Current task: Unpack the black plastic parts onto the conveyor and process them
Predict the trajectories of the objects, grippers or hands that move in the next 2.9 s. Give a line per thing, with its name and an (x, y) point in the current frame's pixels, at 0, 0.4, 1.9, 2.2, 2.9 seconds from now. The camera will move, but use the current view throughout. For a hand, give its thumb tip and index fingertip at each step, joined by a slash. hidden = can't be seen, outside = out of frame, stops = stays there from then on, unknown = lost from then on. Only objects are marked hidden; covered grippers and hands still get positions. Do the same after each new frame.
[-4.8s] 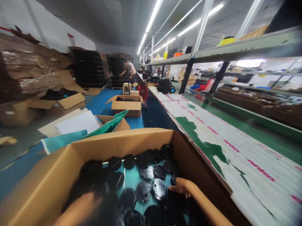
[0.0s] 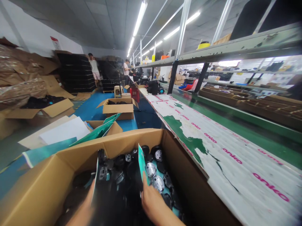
green liner sheet: (122, 182) (125, 189) (132, 194) (131, 194) (125, 190)
left hand: (99, 198)/(98, 179) (104, 216)/(106, 185) (132, 211)/(129, 192) (126, 211)/(125, 196) (109, 206)/(115, 198)

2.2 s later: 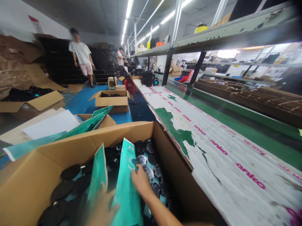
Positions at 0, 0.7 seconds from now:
green liner sheet: (119, 186) (113, 183)
left hand: (114, 202)/(113, 189) (94, 199)/(102, 191)
right hand: (129, 174)/(131, 170) (126, 189)/(128, 183)

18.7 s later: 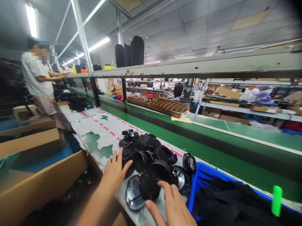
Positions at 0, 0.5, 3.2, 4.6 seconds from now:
bunch of black plastic shells: hidden hidden (128, 150) (155, 170)
left hand: (127, 164)/(125, 152) (62, 188)/(62, 177) unknown

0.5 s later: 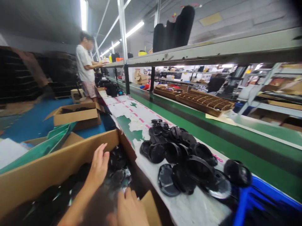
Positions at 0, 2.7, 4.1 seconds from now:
bunch of black plastic shells: hidden (176, 137) (193, 165)
right hand: (106, 214)/(115, 192) (183, 153)/(187, 134) (242, 185)/(234, 168)

